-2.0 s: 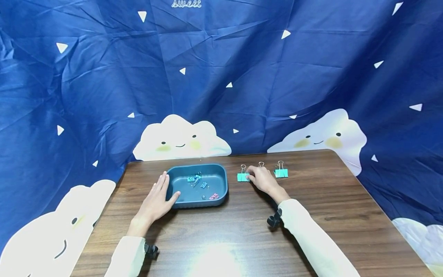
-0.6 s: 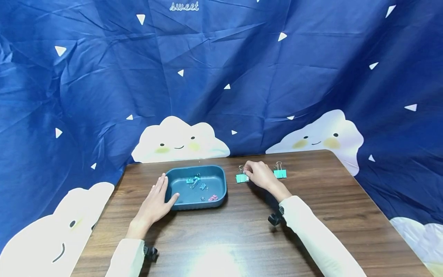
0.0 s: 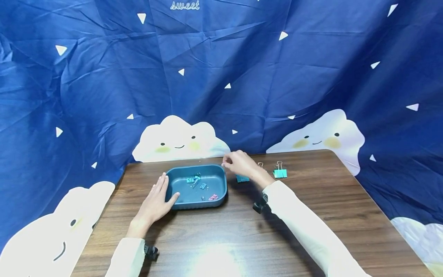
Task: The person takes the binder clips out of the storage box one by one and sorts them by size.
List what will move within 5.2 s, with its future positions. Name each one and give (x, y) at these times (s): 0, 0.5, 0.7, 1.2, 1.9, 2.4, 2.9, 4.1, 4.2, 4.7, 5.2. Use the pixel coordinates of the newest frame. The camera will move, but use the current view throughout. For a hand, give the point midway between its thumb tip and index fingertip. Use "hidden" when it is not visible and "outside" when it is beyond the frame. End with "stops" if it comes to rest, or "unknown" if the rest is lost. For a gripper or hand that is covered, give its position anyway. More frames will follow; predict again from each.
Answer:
medium blue binder clip: (195, 183) (195, 183) (195, 183) (195, 183) (197, 185) (198, 186) (198, 185) (198, 178) (198, 177) (202, 175) (210, 174)
right hand: (228, 165) (212, 167) (208, 169) (201, 170) (199, 183) (200, 180) (199, 180) (204, 175) (205, 175) (209, 173) (216, 173)

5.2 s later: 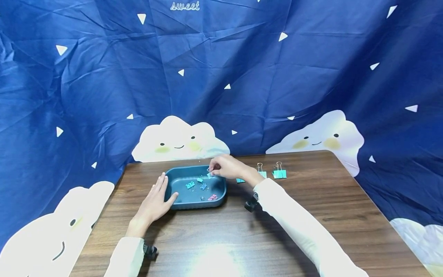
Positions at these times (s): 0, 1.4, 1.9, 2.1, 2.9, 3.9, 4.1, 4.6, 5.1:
medium blue binder clip: (210, 175) (236, 175) (244, 180) (242, 184) (245, 192) stops
right hand: (216, 173) (242, 172) (248, 177) (248, 180) (250, 189) (251, 192) (251, 192) (251, 182) (224, 181)

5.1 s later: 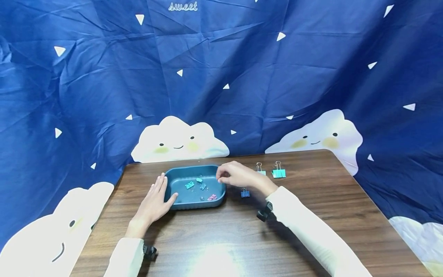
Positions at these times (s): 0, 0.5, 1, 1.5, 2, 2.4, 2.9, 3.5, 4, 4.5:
medium pink binder clip: (212, 198) hidden hidden hidden hidden hidden hidden hidden hidden (215, 181)
right hand: (224, 181) (211, 195) (212, 198) (216, 191) (214, 187) (215, 190) (220, 187) (217, 185) (218, 184) (220, 179)

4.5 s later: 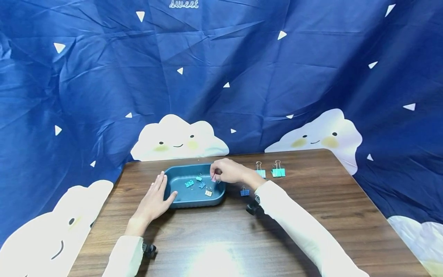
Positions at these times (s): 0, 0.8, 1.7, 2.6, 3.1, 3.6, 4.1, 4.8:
medium pink binder clip: (215, 179) (230, 171) (251, 170) (260, 172) (264, 179) (263, 185) (264, 190) (264, 191)
right hand: (220, 178) (234, 169) (258, 166) (267, 171) (270, 178) (270, 182) (271, 186) (271, 188)

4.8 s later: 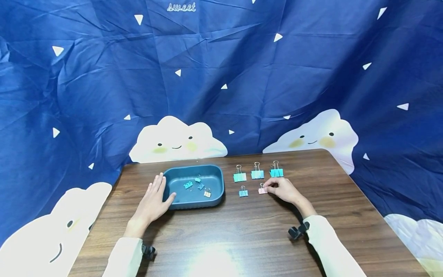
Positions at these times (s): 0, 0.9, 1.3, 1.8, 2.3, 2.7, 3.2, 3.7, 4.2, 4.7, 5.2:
right hand: (270, 188) (271, 187) (270, 182) (257, 175) (239, 172) (224, 173) (209, 174) (197, 175) (192, 181) (192, 188) (196, 191)

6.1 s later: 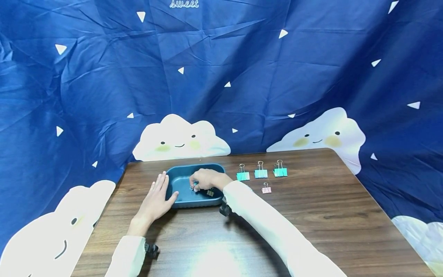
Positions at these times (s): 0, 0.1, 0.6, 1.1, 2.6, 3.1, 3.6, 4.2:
medium teal binder clip: (196, 187) (196, 187) (197, 185) (198, 182) (229, 170) (245, 167) (259, 168) (275, 171)
right hand: (199, 189) (199, 187) (200, 185) (201, 181) (233, 168) (249, 166) (263, 166) (279, 169)

